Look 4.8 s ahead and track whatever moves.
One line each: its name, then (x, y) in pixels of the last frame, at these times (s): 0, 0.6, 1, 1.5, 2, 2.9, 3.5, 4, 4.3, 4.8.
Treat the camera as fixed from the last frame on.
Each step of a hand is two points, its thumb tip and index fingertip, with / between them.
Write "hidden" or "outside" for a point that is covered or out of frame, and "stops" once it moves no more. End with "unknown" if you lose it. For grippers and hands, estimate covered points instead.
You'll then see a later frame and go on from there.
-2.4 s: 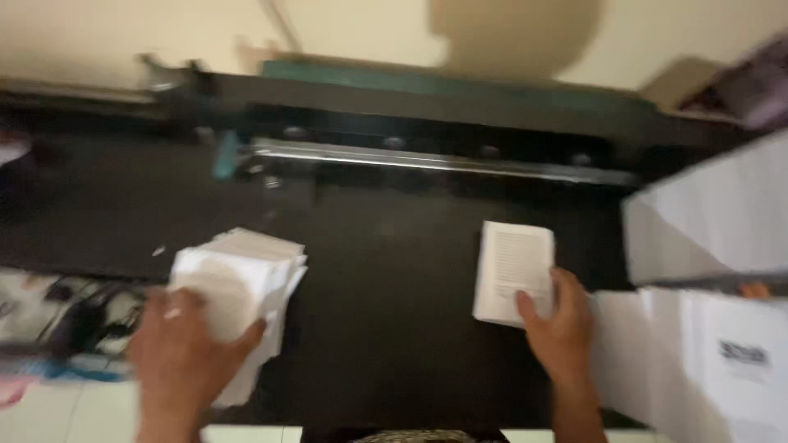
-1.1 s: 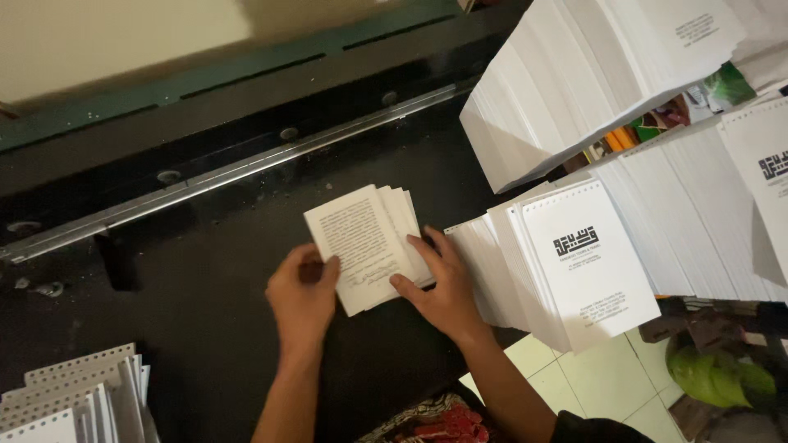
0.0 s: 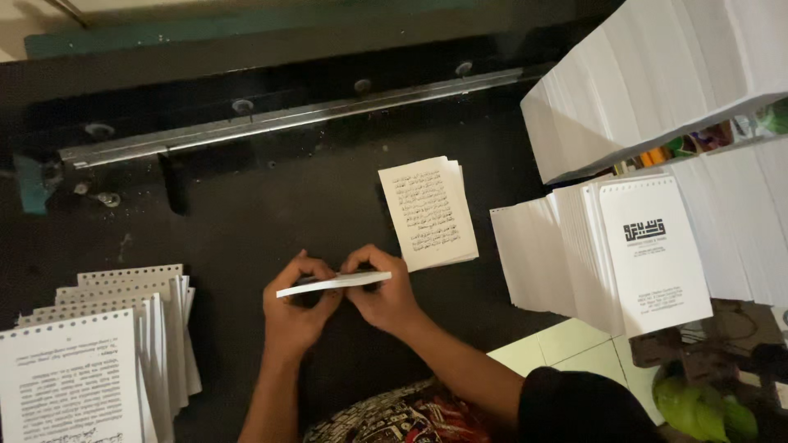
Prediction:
bundle of printed pages with dense text: (332, 284) (295, 265) (222, 210) (207, 186) (221, 205) (328, 282) (365, 278) (328, 282) (299, 282) (328, 299)
left hand: (344, 294)/(330, 294) (301, 287)/(292, 263) (121, 404)/(64, 375) (110, 409)/(78, 367) (139, 371)/(111, 318) (359, 333)/(319, 294) (394, 323)/(358, 286) (361, 329)/(332, 294) (338, 329)/(299, 295) (318, 309)/(306, 272)
right hand: (344, 288)/(349, 283) (346, 303)/(353, 245) (256, 244)/(267, 202) (238, 218)/(252, 180) (256, 241)/(273, 196) (365, 340)/(345, 297) (410, 289)/(395, 285) (477, 220)/(462, 213) (448, 234)/(470, 190) (355, 301)/(340, 292)

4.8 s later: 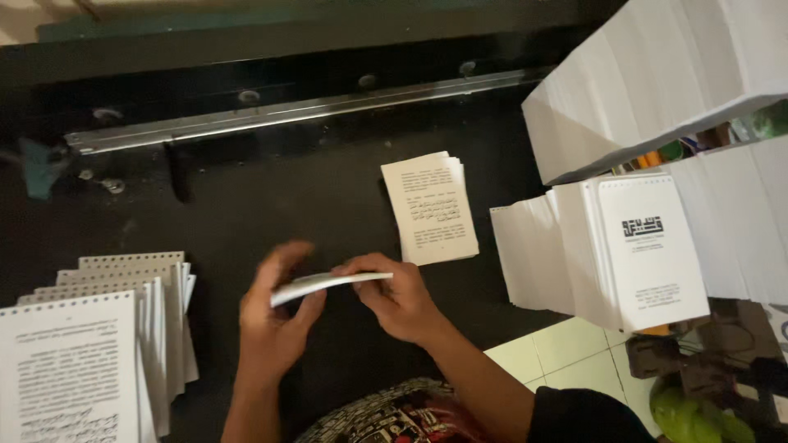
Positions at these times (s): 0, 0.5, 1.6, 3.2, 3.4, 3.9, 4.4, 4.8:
bundle of printed pages with dense text: (330, 284) (331, 261) (215, 197) (207, 165) (217, 181) (129, 299) (191, 346) outside
left hand: (320, 294)/(309, 257) (314, 289)/(316, 276) (139, 385)/(99, 355) (143, 370)/(135, 336) (124, 382)/(115, 359) (74, 412)/(110, 328) (200, 393)/(204, 373) outside/(46, 366)
right hand: (357, 288)/(343, 278) (356, 289)/(356, 254) (250, 226)/(258, 196) (239, 189)/(249, 156) (254, 212)/(262, 176) (237, 328)/(243, 254) (223, 384)/(216, 312) (239, 341)/(226, 286)

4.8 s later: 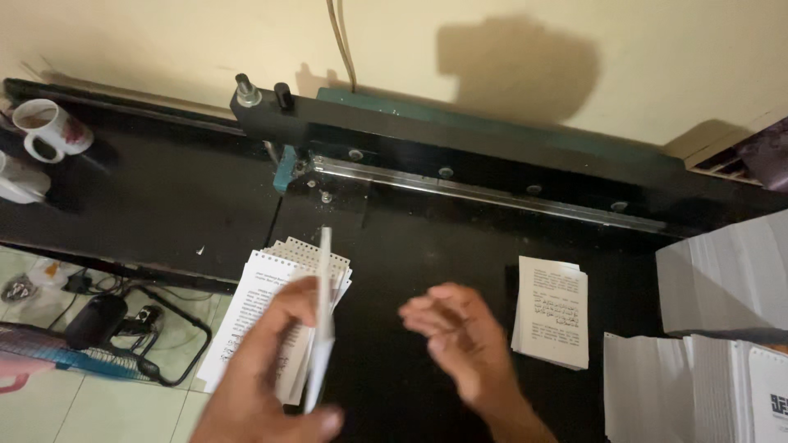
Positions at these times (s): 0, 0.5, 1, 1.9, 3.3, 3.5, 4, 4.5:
bundle of printed pages with dense text: (320, 320) (279, 317) stops
bundle of printed pages with Arabic lines mid-page: (552, 311) (550, 307) (555, 309) (527, 297) (465, 346) (465, 338) (443, 298) (396, 229)
left hand: (332, 416)/(334, 305) (318, 349)/(256, 322) (460, 343)/(442, 296) (506, 307)/(508, 288) (467, 353)/(464, 348) (462, 350)/(462, 344) (442, 327)/(427, 292) (333, 354)/(323, 312)
right hand: (434, 347)/(434, 303) (555, 324)/(578, 304) (568, 340)/(587, 323) (571, 345)/(612, 321) (470, 347)/(473, 345) (470, 354)/(472, 339) (475, 342)/(488, 298) (410, 262)/(427, 237)

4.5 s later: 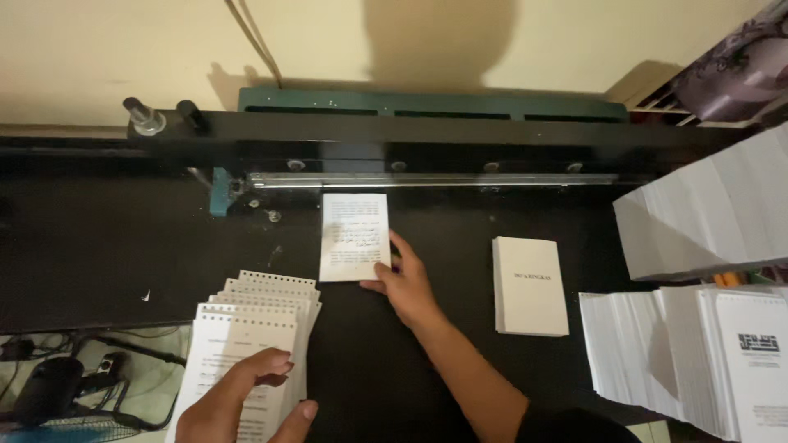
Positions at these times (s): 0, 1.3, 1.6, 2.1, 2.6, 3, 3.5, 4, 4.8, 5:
bundle of printed pages with Arabic lines mid-page: (355, 237) (374, 250) (331, 310) (457, 341) (503, 324) (466, 300) (444, 300) (440, 313) (422, 290) (414, 264)
thin batch of printed pages: hidden hidden hidden hidden (515, 335) (527, 289) (533, 286) stops
left hand: (313, 408)/(292, 363) (284, 406)/(271, 357) (388, 397)/(324, 338) (493, 410)/(441, 354) (534, 393)/(499, 333) (494, 359)/(470, 310) (466, 357)/(435, 315) (435, 326)/(437, 319) (424, 318)/(409, 290) (422, 376)/(369, 312)
right hand: (377, 272)/(389, 239) (395, 296)/(414, 257) (385, 389)/(375, 357) (508, 401)/(472, 354) (550, 352)/(539, 359) (582, 293)/(568, 288) (473, 348)/(466, 306) (459, 328)/(448, 317) (462, 333)/(468, 289) (446, 305)/(453, 267)

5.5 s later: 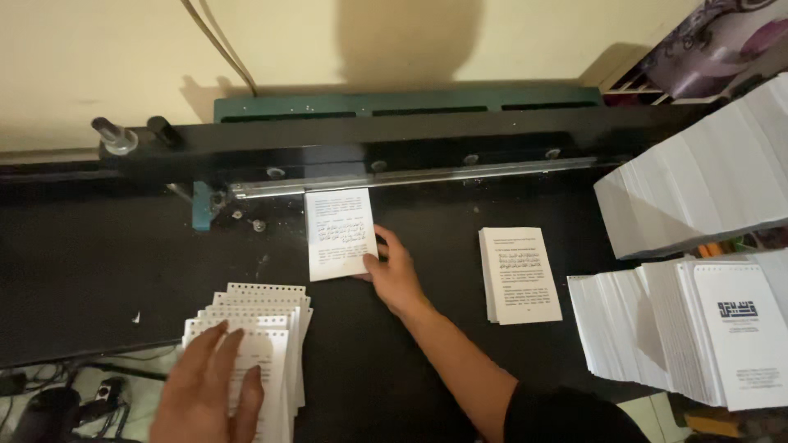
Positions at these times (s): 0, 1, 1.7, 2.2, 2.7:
bundle of printed pages with Arabic lines mid-page: (341, 234) (335, 218) (338, 221) (366, 271) (348, 403)
left hand: (256, 381)/(243, 340) (264, 394)/(249, 339) (262, 391)/(247, 340) (286, 391)/(268, 343) outside/(367, 368)
right hand: (367, 262)/(371, 234) (361, 246)/(366, 217) (361, 247)/(367, 218) (407, 313)/(415, 266) (417, 402)/(407, 350)

